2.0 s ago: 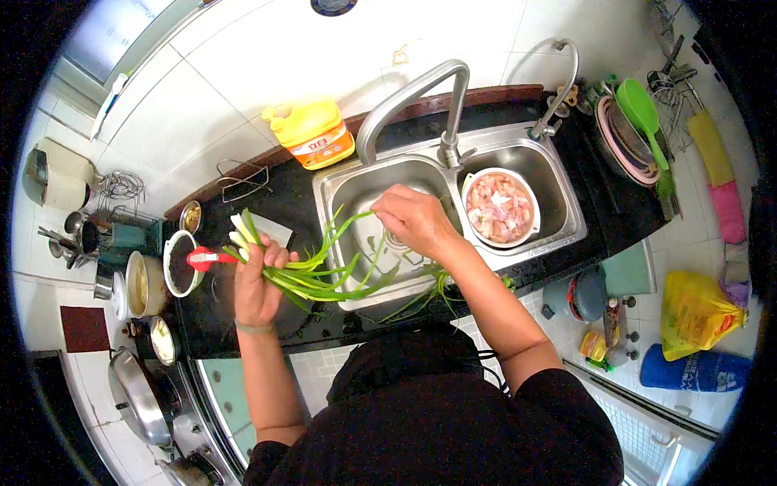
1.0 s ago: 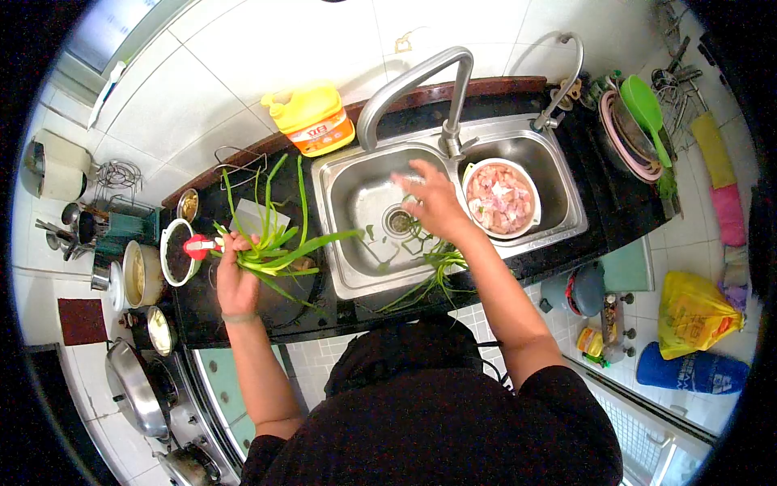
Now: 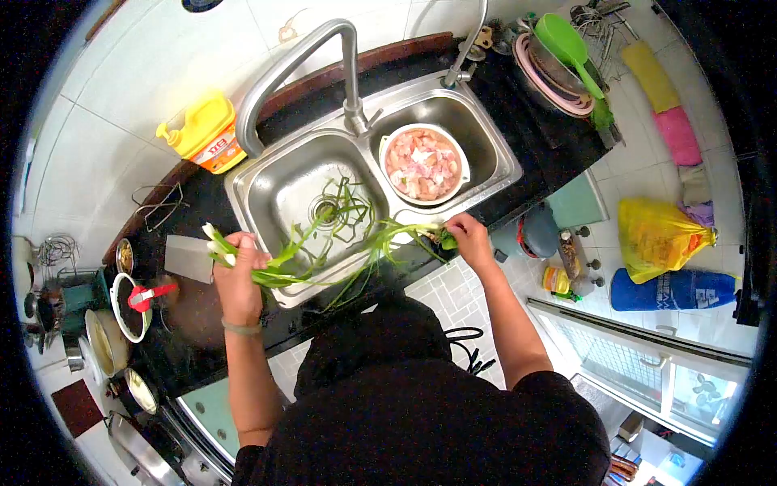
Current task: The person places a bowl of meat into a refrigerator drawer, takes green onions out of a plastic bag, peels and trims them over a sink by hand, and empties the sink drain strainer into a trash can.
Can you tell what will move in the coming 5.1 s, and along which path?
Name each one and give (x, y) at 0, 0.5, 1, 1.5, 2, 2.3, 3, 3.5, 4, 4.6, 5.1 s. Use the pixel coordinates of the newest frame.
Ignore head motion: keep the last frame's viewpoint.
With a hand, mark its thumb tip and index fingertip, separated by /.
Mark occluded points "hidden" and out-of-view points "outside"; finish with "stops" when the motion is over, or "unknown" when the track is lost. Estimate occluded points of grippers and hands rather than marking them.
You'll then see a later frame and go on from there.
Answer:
bunch of green onions: (265, 270) (387, 254) (315, 277) (321, 278) (339, 268) (323, 266) (254, 280) (268, 275) (279, 277) (279, 276) (275, 283)
single green onion: (393, 231) (400, 251) hidden hidden hidden hidden hidden hidden hidden hidden hidden
left hand: (243, 238)/(249, 238) (387, 253)/(387, 231) (310, 250)/(309, 246) (314, 270)/(312, 265) (332, 259)/(329, 253) (306, 258)/(304, 254) (233, 258)/(235, 256) (264, 254)/(260, 230) (281, 260)/(268, 231) (284, 266)/(274, 259) (275, 267)/(270, 261)
right hand: (452, 227)/(451, 224) (418, 238)/(416, 233) (330, 215)/(319, 208) (331, 255)/(328, 253) (340, 241)/(341, 248) (375, 209)/(367, 200) (306, 203)/(302, 197) (263, 254)/(267, 253) (286, 232)/(283, 227) (278, 252)/(274, 246) (304, 192)/(305, 198)

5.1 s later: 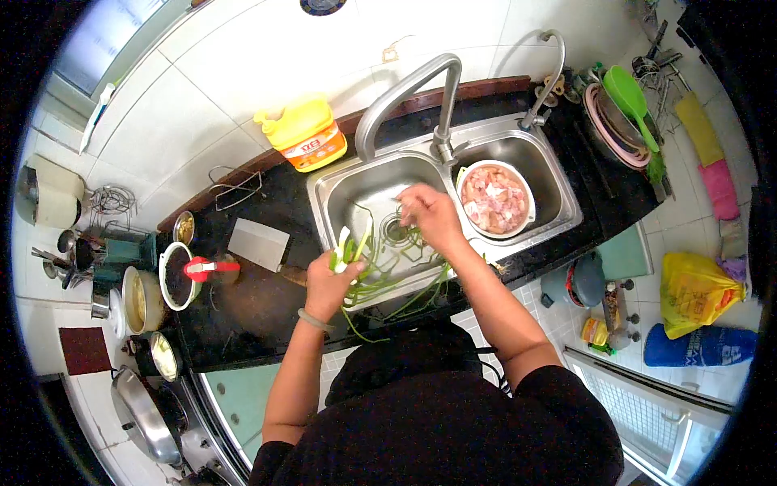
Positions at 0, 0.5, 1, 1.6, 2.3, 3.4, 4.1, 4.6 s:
bunch of green onions: (357, 279) (364, 282) (359, 282) (311, 279) (316, 271) (413, 270) (363, 288) (347, 292)
single green onion: (446, 270) (446, 270) (446, 270) (446, 270) (446, 270) (438, 252) (365, 257) (349, 262)
left hand: (360, 265)/(356, 259) (371, 268)/(353, 224) (352, 260)/(351, 246) (287, 253)/(289, 243) (301, 253)/(300, 242) (417, 272)/(405, 255) (361, 262)/(366, 252) (344, 274)/(344, 266)
right hand: (402, 202)/(401, 208) (373, 243)/(363, 236) (379, 223)/(378, 228) (429, 232)/(420, 223) (437, 200)/(433, 194) (467, 247)/(463, 246) (388, 254)/(382, 248) (423, 203)/(426, 201)

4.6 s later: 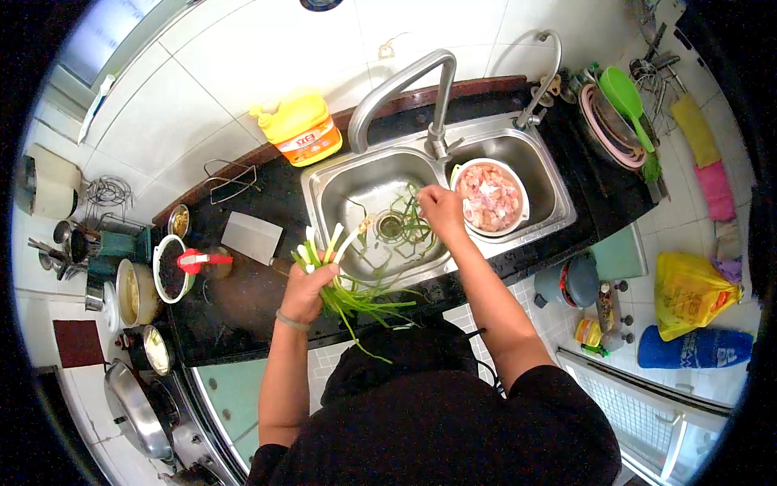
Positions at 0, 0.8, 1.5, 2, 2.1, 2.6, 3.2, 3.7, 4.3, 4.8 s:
bunch of green onions: (338, 284) (349, 281) (357, 275) (356, 271) (353, 272) (329, 267) (313, 267) (292, 270) (286, 263) (287, 251)
single green onion: (340, 255) (357, 259) (357, 254) hidden hidden hidden hidden hidden hidden hidden
left hand: (335, 266)/(335, 258) (351, 269)/(349, 260) (362, 260)/(357, 256) (361, 257)/(358, 253) (354, 257)/(352, 255) (314, 255)/(315, 251) (293, 261)/(296, 253) (259, 260)/(260, 252) (248, 257)/(251, 245) (250, 242)/(255, 230)
right hand: (415, 197)/(418, 196) (390, 239)/(376, 238) (389, 238)/(381, 235) (396, 228)/(388, 227) (404, 215)/(396, 214) (379, 221)/(372, 217) (363, 238)/(360, 240) (420, 214)/(417, 215) (453, 184)/(448, 188) (344, 247)/(340, 240)

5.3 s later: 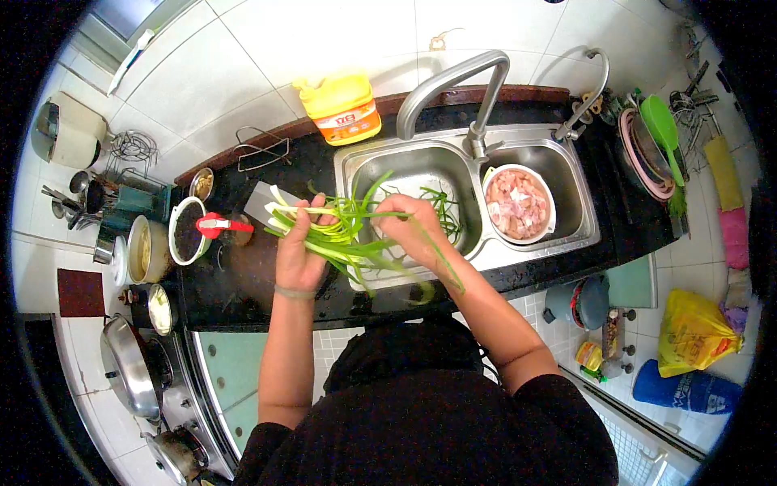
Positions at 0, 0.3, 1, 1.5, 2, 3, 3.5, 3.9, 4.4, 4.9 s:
bunch of green onions: (336, 234) (328, 234) (352, 239) (340, 249) (330, 246) (315, 233) (321, 219) (341, 217) (319, 213) (313, 212)
left hand: (298, 212)/(304, 203) (295, 210)/(301, 203) (323, 219)/(323, 203) (309, 225)/(310, 213) (295, 220)/(302, 207) (285, 212)/(290, 201) (286, 197)/(288, 190) (301, 202)/(307, 193) (282, 195)/(282, 185) (273, 197)/(284, 185)
right hand: (379, 219)/(377, 221) (431, 187)/(426, 195) (403, 228)/(396, 231) (403, 229)/(402, 234) (412, 228)/(405, 227) (443, 224)/(443, 211) (368, 263)/(366, 258) (375, 254)/(378, 258) (405, 255)/(392, 267) (424, 256)/(413, 256)

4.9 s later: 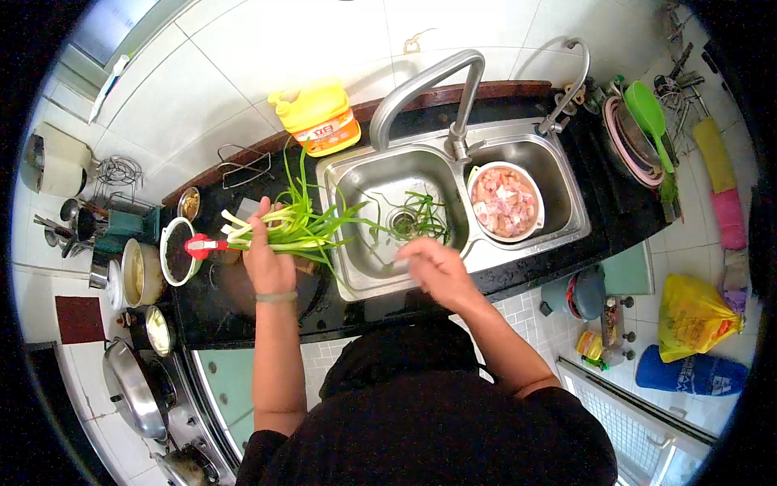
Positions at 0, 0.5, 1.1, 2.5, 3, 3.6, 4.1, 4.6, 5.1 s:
bunch of green onions: (294, 230) (289, 235) (282, 266) (319, 244) (400, 182) (360, 218) (331, 282) (366, 267) (354, 274)
left hand: (253, 218)/(264, 204) (247, 217)/(258, 207) (246, 239)/(255, 239) (296, 222)/(295, 211) (381, 154)/(386, 160) (329, 188)/(338, 206) (316, 261)/(320, 261) (358, 249)/(363, 245) (350, 257)/(349, 260)
right hand: (406, 268)/(396, 267) (403, 277)/(390, 272) (411, 223)/(406, 212) (477, 164)/(486, 147) (473, 161)/(470, 156) (420, 195)/(420, 199) (374, 243)/(376, 238) (387, 277)/(376, 268) (426, 196)/(426, 193)

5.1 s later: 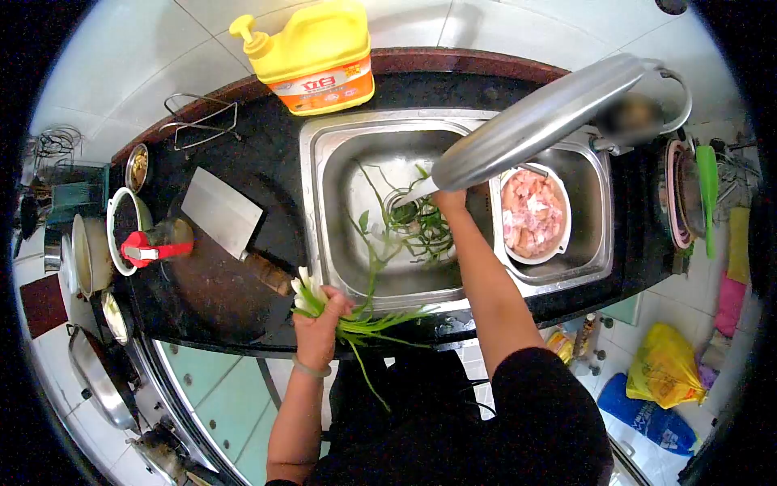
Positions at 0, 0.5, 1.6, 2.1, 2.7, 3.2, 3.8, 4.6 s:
bunch of green onions: (347, 321) (372, 309) (297, 325) (284, 346) (265, 360) (265, 361) (290, 361) (354, 316)
pile of green onion trimmings: (424, 226) (424, 226) (424, 226) (426, 230) (400, 220) (414, 222) (434, 219) (434, 219)
left hand: (342, 296)/(340, 298) (369, 284)/(364, 275) (256, 301)/(260, 295) (245, 323)/(252, 323) (227, 342)/(233, 342) (226, 345)/(233, 346) (259, 338)/(257, 335) (340, 291)/(339, 282)
right hand: (440, 184)/(441, 179) (383, 288)/(385, 280) (415, 172)/(403, 174) (439, 236)/(431, 206) (420, 207)/(413, 198) (436, 216)/(434, 212) (429, 266)/(427, 260) (412, 283)/(409, 279)

